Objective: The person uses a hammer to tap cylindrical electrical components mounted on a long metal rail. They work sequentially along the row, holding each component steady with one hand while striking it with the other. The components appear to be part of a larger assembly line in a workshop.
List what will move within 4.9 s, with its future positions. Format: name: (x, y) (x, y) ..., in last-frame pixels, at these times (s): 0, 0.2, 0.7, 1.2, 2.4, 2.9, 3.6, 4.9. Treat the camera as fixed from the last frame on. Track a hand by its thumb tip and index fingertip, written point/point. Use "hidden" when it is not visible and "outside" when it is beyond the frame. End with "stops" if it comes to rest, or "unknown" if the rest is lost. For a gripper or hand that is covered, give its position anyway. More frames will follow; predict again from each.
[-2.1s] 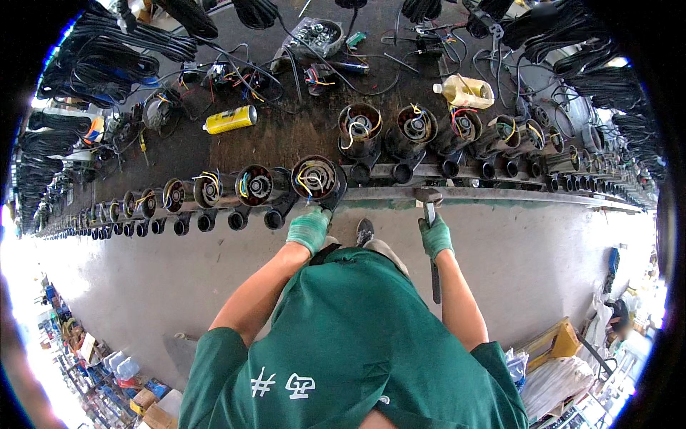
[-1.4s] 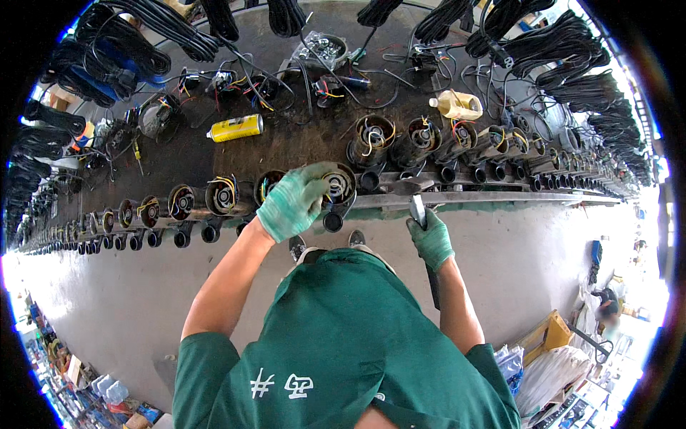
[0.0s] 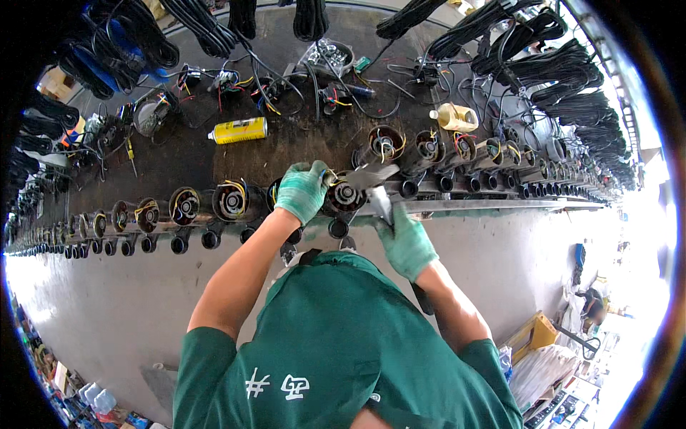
steel hammer with black grip: (381, 202) (382, 208) (373, 213) (390, 213) (446, 223) (451, 215) (421, 203) (417, 198)
cylindrical pump housing with wires: (382, 147) (382, 147) (382, 147) (382, 147) (364, 190) (390, 189) stops
left hand: (326, 178)/(322, 170) (324, 177)/(321, 170) (327, 179)/(323, 170) (328, 185)/(330, 171) (375, 235)/(373, 228) (387, 211)/(390, 179) (377, 210)/(382, 204) (380, 213)/(384, 202)
right hand: (378, 222)/(391, 211) (374, 229)/(388, 215) (372, 225)/(386, 217) (385, 227)/(396, 219) (439, 227)/(444, 220) (446, 224)/(447, 223) (422, 222)/(430, 208) (421, 216)/(427, 201)

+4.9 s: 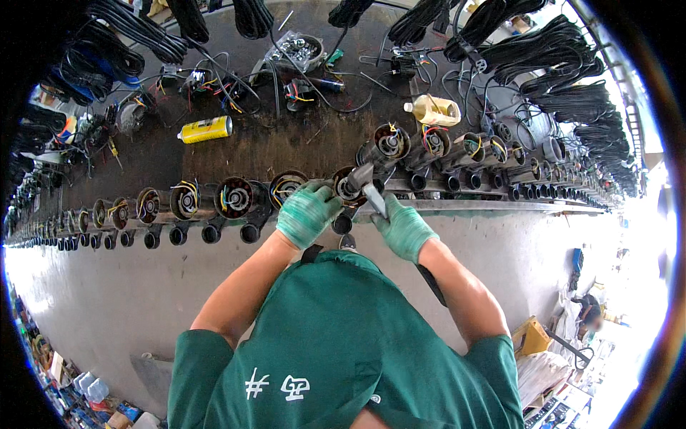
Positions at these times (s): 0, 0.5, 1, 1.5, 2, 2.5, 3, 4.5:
steel hammer with black grip: (374, 197) (373, 200) (397, 200) (400, 200) (377, 199) (371, 205) (447, 219) (449, 216)
cylindrical pump housing with wires: (348, 186) (346, 184) (349, 186) (351, 187) (350, 185) (349, 185) (333, 188) (333, 188)
cylindrical pump housing with wires: (387, 145) (387, 145) (387, 145) (387, 145) (387, 145) (387, 145) (387, 145) (388, 188)
left hand: (335, 213)/(338, 202) (333, 210)/(339, 202) (333, 213)/(336, 202) (334, 210)/(339, 201) (335, 210)/(340, 201) (336, 209)/(338, 202) (389, 216)/(387, 202) (384, 179)/(383, 167)
right hand: (376, 217)/(387, 200) (375, 223)/(386, 204) (383, 212)/(391, 196) (381, 215)/(391, 193) (373, 220)/(385, 211) (366, 224)/(375, 214) (441, 224)/(445, 224) (444, 231)/(446, 226)

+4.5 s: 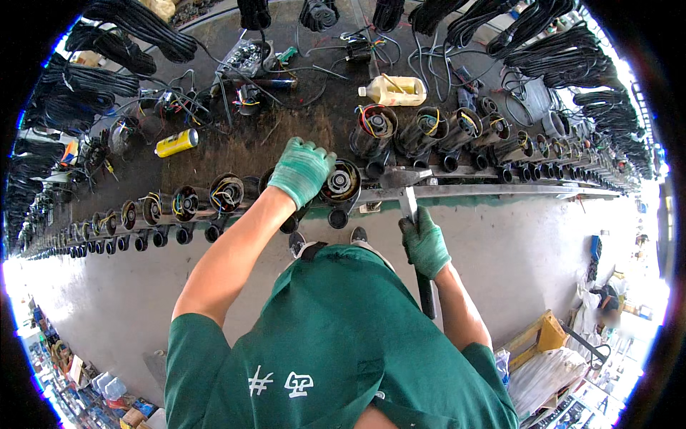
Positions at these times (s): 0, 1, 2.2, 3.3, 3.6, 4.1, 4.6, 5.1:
steel hammer with black grip: (409, 206) (355, 194) (366, 199) (454, 207) (451, 210) (448, 211) (453, 210) (416, 191)
cylindrical pump housing with red wires: (375, 128) (375, 128) (375, 128) (375, 128) (359, 128) (363, 173) (397, 179) (388, 173)
left hand: (329, 171)/(329, 159) (330, 168)/(322, 167) (334, 167)/(321, 170) (372, 178)/(374, 164) (369, 186)/(369, 177) (366, 217)/(370, 212) (394, 189)/(403, 164) (375, 191)/(373, 171)
right hand: (403, 223)/(408, 218) (360, 219)/(372, 203) (368, 219)/(379, 206) (446, 213)/(451, 215) (443, 212)/(448, 214) (441, 214)/(447, 213) (445, 221)/(449, 220) (416, 214)/(426, 194)

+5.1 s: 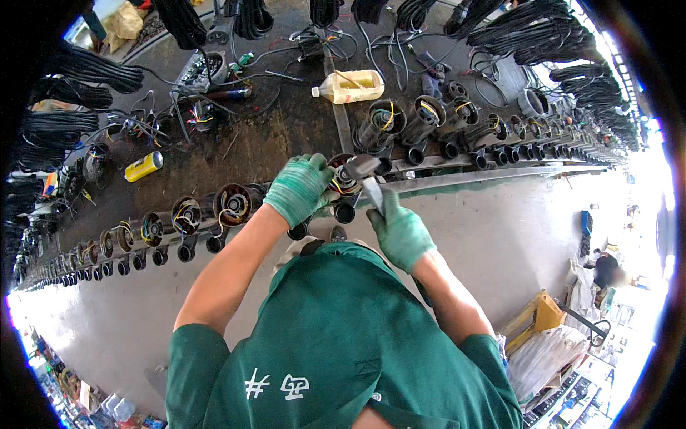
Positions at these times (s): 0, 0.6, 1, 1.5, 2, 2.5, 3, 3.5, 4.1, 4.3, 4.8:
steel hammer with black grip: (373, 192) (370, 198) (389, 203) (394, 207) (376, 193) (380, 191) (447, 197) (442, 199) (444, 199) (444, 198) (452, 188)
cylindrical pump housing with red wires: (344, 176) (348, 177) (348, 178) (348, 178) (348, 177) (349, 175) (326, 179) stops
cylindrical pump housing with wires: (382, 123) (382, 123) (382, 123) (382, 123) (382, 123) (382, 123) (382, 123) (358, 149) (393, 171) stops
left hand: (331, 196)/(328, 175) (331, 196)/(331, 179) (331, 195)/(333, 179) (329, 194)/(331, 179) (329, 195)/(333, 180) (328, 194)/(330, 176) (395, 187)/(391, 173) (373, 198)/(373, 193) (397, 198)/(383, 186) (395, 177)/(388, 154) (377, 171)/(373, 161)
right hand: (375, 217)/(386, 194) (372, 215)/(387, 200) (374, 214)/(388, 195) (376, 218)/(391, 204) (374, 210)/(389, 194) (375, 209)/(387, 194) (444, 206)/(449, 205) (441, 208)/(446, 199) (440, 207)/(447, 199) (439, 206)/(447, 199) (447, 203)/(449, 199)

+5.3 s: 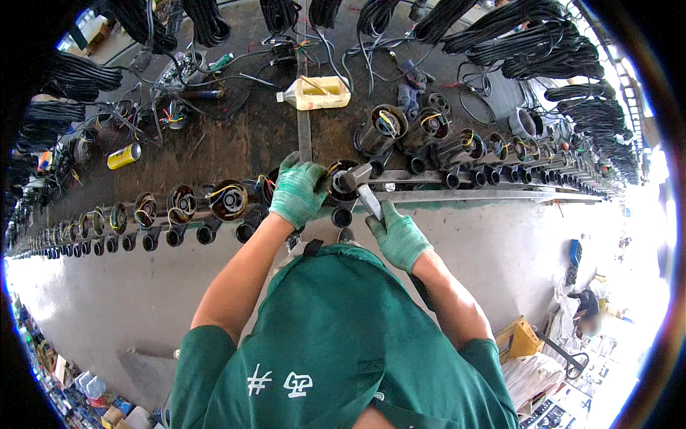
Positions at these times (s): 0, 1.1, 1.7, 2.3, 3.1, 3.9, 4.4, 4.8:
steel hammer with black grip: (369, 198) (384, 198) (371, 207) (443, 209) (436, 214) (447, 209) (427, 196) (438, 193)
cylindrical pump housing with wires: (343, 181) (343, 182) (347, 180) (344, 183) (327, 178) stops
cylindrical pump housing with wires: (384, 128) (384, 128) (384, 128) (384, 128) (362, 174) (395, 180) stops
left hand: (327, 179)/(324, 175) (327, 180)/(324, 176) (328, 181)/(327, 175) (355, 179)/(357, 160) (373, 221)/(369, 214) (375, 193)/(393, 177) (379, 158)/(375, 154) (379, 160)/(371, 158)
right hand: (371, 220)/(381, 208) (376, 218)/(388, 199) (364, 223)/(372, 216) (436, 218)/(441, 217) (431, 222)/(434, 220) (443, 224)/(446, 223) (426, 218)/(434, 207) (431, 212)/(439, 204)

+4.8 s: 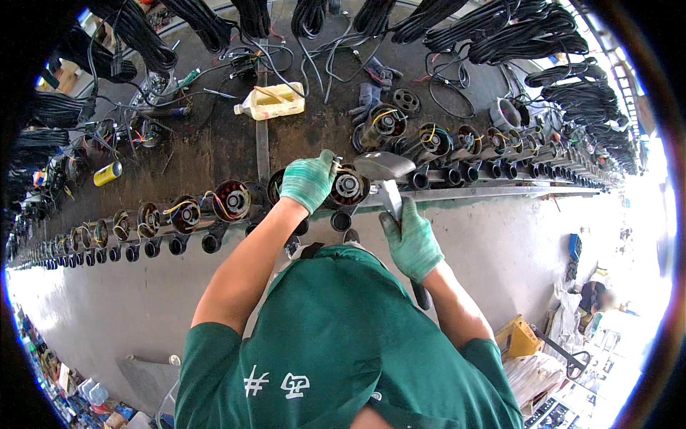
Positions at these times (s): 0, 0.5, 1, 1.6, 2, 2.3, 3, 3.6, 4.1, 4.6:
steel hammer with black grip: (391, 197) (387, 198) (382, 204) (374, 205) (375, 202) (375, 208) (452, 210) (447, 212) stops
cylindrical pump housing with wires: (384, 128) (384, 128) (384, 128) (384, 128) (384, 128) (384, 128) (384, 128) (357, 156) (374, 182) (393, 182)
left hand: (333, 165)/(325, 164) (331, 167)/(324, 162) (332, 168)/(324, 163) (332, 168)/(324, 167) (330, 171)/(326, 168) (332, 171)/(329, 165) (395, 193)/(390, 168) (370, 210)/(368, 204) (378, 233)/(374, 225) (400, 182)/(402, 156)
right hand: (382, 219)/(395, 209) (382, 219)/(392, 211) (380, 219)/(392, 206) (374, 221)/(385, 211) (370, 222)/(381, 210) (372, 227)/(383, 215) (449, 218)/(453, 218) (443, 219)/(447, 214) stops

